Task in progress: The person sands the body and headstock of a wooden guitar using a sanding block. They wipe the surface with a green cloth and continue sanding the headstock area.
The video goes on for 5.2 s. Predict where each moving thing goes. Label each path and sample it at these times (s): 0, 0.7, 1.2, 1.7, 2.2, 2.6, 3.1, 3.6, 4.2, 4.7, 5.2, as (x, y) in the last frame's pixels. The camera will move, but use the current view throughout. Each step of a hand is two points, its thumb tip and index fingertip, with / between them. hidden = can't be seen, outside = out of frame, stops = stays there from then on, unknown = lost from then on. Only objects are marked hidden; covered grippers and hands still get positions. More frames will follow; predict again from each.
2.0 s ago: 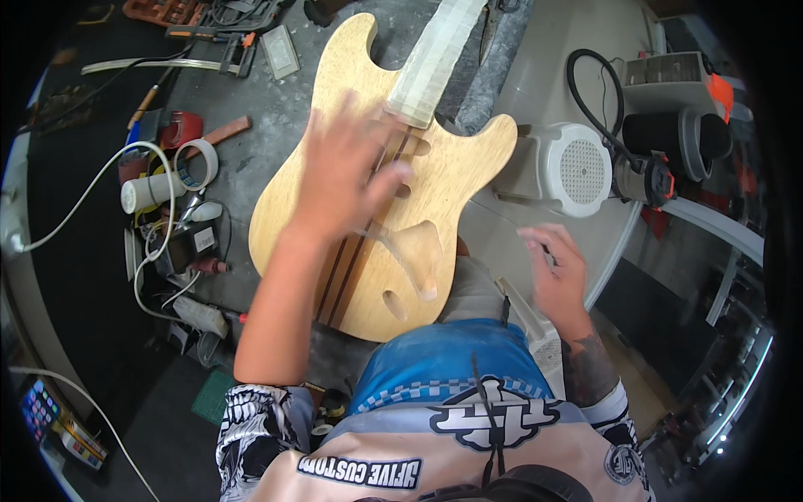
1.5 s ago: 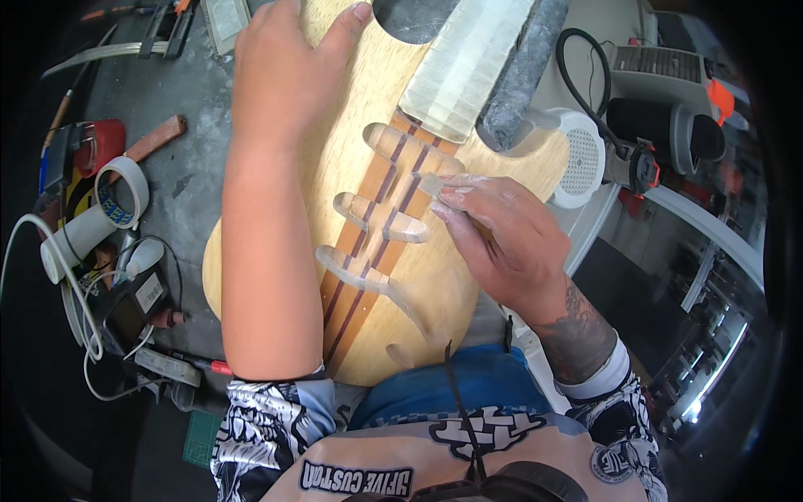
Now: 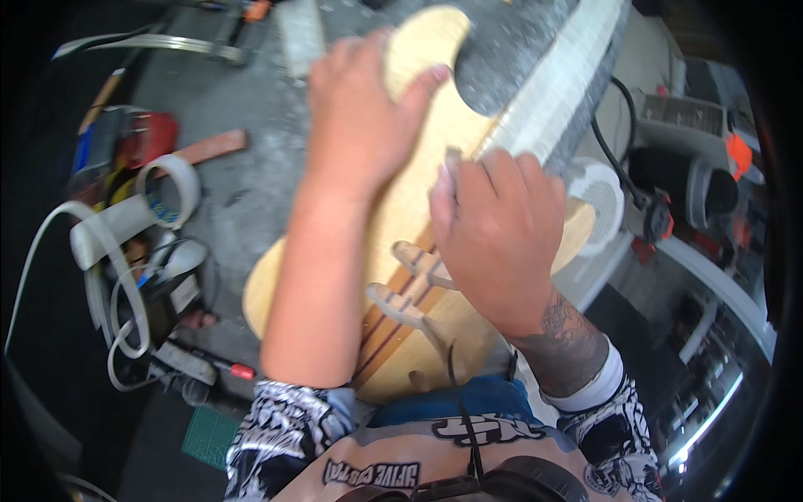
unfinished wooden guitar: (442, 207) (432, 249) stops
small folded sandpaper piece: (452, 159) (580, 338) (605, 338) (639, 288) (619, 297) (610, 317) (641, 286) (612, 267) (606, 260) (650, 211) (625, 184)
left hand: (442, 76)/(385, 33) (478, 204)/(446, 120) (508, 289)/(484, 227) (534, 241)/(508, 185) (449, 338)/(411, 306) (375, 304)/(301, 279) (424, 182)/(352, 133) (420, 312)/(359, 281) (392, 246)/(315, 223) (462, 181)/(379, 143) (475, 294)/(439, 265)
right hand: (450, 187)/(457, 178) (572, 337)/(575, 337) (598, 333)/(601, 331) (637, 288)/(637, 284) (614, 300)/(614, 292) (609, 323)/(610, 316) (639, 287)/(639, 280) (609, 270)/(609, 261) (607, 268)/(607, 259) (652, 218)/(650, 209) (629, 193)/(625, 184)

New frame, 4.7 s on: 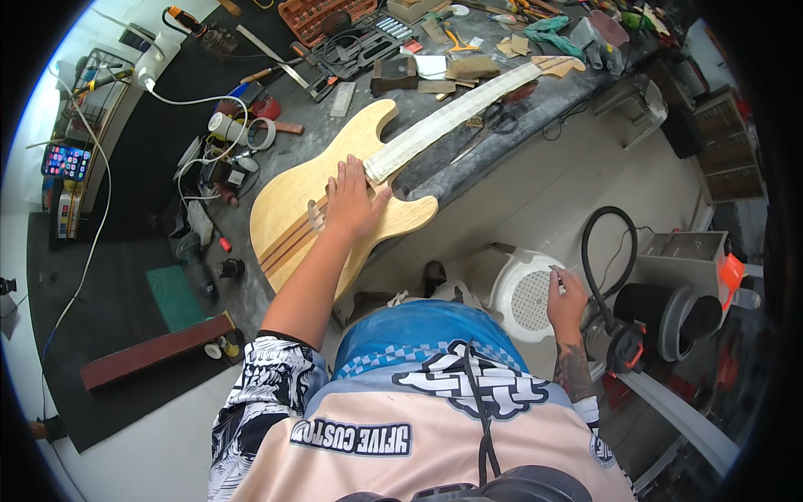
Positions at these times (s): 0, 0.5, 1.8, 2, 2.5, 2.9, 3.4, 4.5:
unfinished wooden guitar: (345, 192) (345, 192) (345, 192) (345, 192) (355, 187) (360, 187) (354, 194) (375, 173)
small folded sandpaper piece: (553, 269) (514, 229) (464, 260) (469, 202) (521, 203) (545, 206) (572, 172) (563, 87)
white plastic stool: (534, 297) (534, 297) (534, 297) (534, 297) (534, 297) (534, 297) (534, 297) (517, 305)
left hand: (387, 192)/(355, 160) (375, 268)/(357, 231) (295, 207)/(272, 194) (324, 179)/(301, 161) (378, 124)/(348, 126) (375, 118)/(350, 127) (362, 124)/(344, 129) (514, 309)/(491, 290)
right hand: (554, 274)/(554, 268) (516, 236)/(514, 229) (461, 265)/(461, 254) (470, 213)/(468, 203) (526, 207)/(525, 198) (549, 211)/(548, 203) (577, 175)/(576, 167) (571, 99)/(558, 91)

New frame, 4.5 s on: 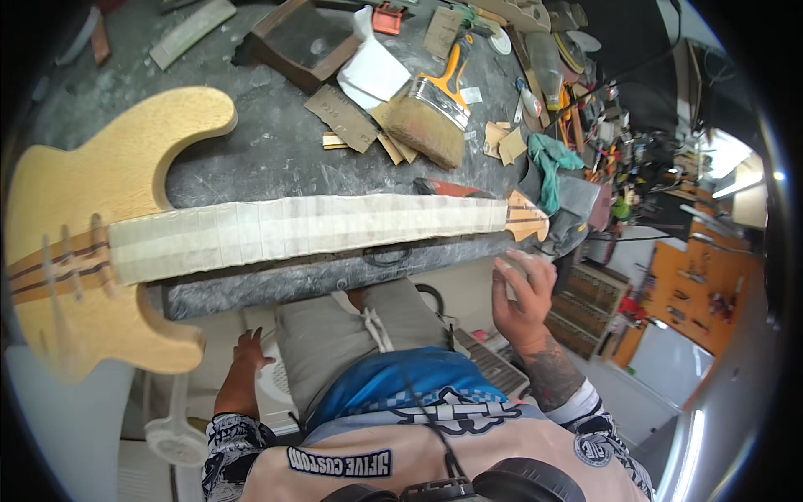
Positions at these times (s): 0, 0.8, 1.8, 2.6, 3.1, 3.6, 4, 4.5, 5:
gray rectangular sanding block: (192, 33) (192, 33) (192, 33) (192, 33) (192, 33) (192, 33) (192, 33) (192, 33) outside
paintbrush with yellow and gray handle: (435, 100) (435, 100) (435, 100) (435, 100) (426, 102) (482, 49) (470, 45) (496, 78) (496, 78)
small folded sandpaper piece: (506, 259) hidden (468, 237) stops
left hand: (276, 363)/(261, 326) (273, 309)/(262, 304) (265, 330)/(248, 310) (286, 255)/(249, 240) (282, 268)/(230, 258) (289, 270)/(234, 250) (288, 257)/(247, 243) (209, 32)/outside (126, 44)/(121, 25)
right hand: (499, 275)/(497, 263) (526, 241)/(533, 235) (514, 288)/(520, 290) (444, 126)/(386, 91) (459, 85)/(396, 80) (494, 82)/(499, 26) (464, 107)/(459, 73) (602, 207)/(616, 191) (567, 286)/(579, 275)

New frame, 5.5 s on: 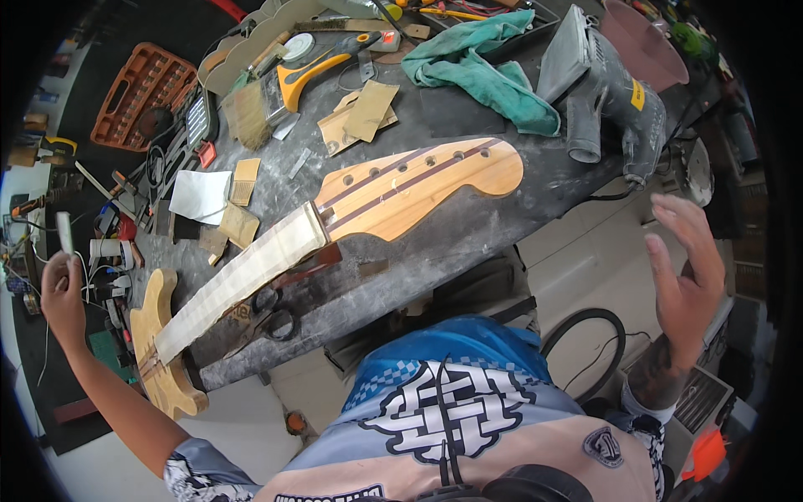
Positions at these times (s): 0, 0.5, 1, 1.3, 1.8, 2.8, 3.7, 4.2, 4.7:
gray rectangular sanding block: (65, 236) (428, 174) (399, 180) (316, 130) (246, 130) (232, 153) stops
left hand: (73, 263)/(69, 256) (404, 203)/(401, 175) (374, 218)/(370, 194) (296, 179)/(283, 152) (227, 184)/(214, 155) (216, 202)/(194, 170) unknown
right hand: (651, 242)/(656, 210) (572, 218)/(570, 180) (478, 244)/(487, 149) (407, 273)/(430, 165) (441, 272)/(497, 168) (462, 247)/(488, 182) (474, 224)/(476, 170) (471, 218)/(492, 171) (424, 235)/(449, 171)

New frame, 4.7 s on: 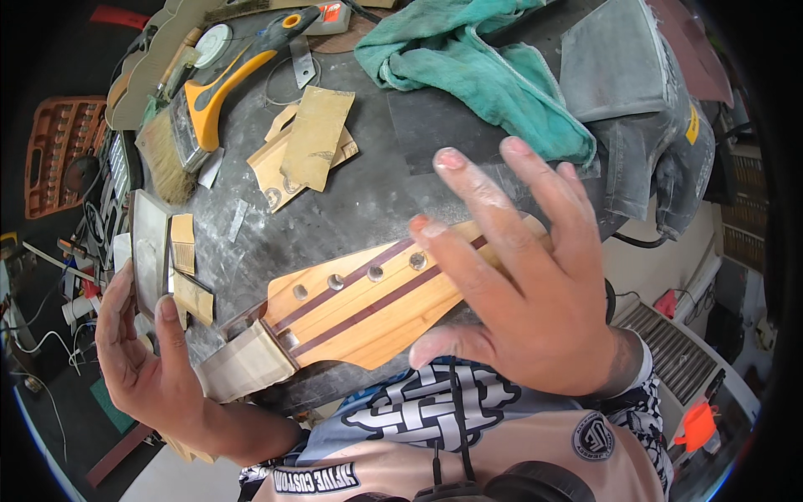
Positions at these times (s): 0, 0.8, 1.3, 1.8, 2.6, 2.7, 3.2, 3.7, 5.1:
unfinished wooden guitar: (226, 373) (226, 373) (226, 373) (226, 373) (226, 373) (226, 373) (221, 367) (233, 354) (235, 354)
gray rectangular sanding block: (151, 251) (150, 251) (147, 250) (149, 250) (404, 301) (379, 310) (453, 249) (437, 269) (381, 297)
left hand: (158, 301)/(118, 278) (157, 301)/(118, 277) (155, 301)/(116, 275) (157, 300)/(118, 274) (377, 328)/(383, 274) (373, 322)/(365, 285) (265, 383)/(188, 355) (254, 371)/(206, 346) (263, 366)/(211, 343)
right hand: (410, 352)/(434, 233) (455, 357)/(486, 231) (487, 339)/(536, 225) (491, 345)/(539, 233) (473, 340)/(467, 287) (426, 343)/(392, 297) (478, 283)/(454, 259) (456, 306)/(446, 283) (404, 333)/(363, 314)

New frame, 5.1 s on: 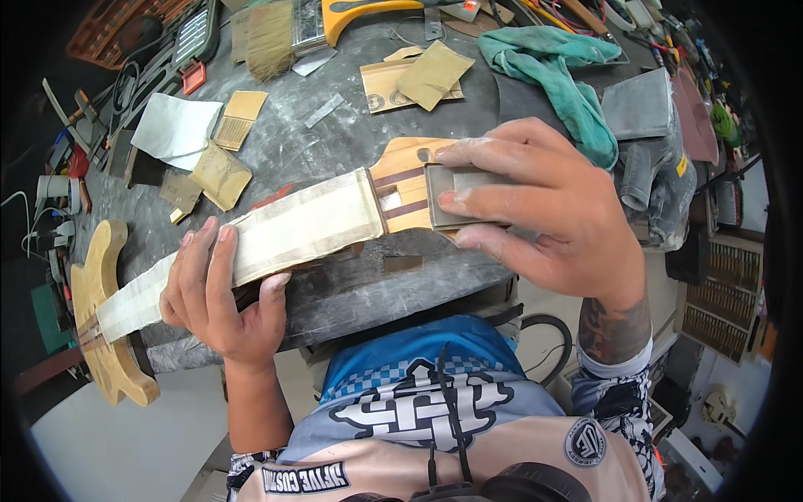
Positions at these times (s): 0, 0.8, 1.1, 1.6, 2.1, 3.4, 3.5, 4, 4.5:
gray rectangular sanding block: (477, 197) (496, 192) (503, 195) (499, 190) (522, 184) (536, 186) (466, 205) (506, 191) (518, 186)
right hand: (476, 246)/(463, 204) (499, 234)/(490, 201) (503, 239)/(494, 206) (503, 227)/(494, 196) (518, 229)/(516, 196) (528, 226)/(517, 197) (498, 229)/(479, 201) (513, 223)/(502, 195) (509, 229)/(503, 197)

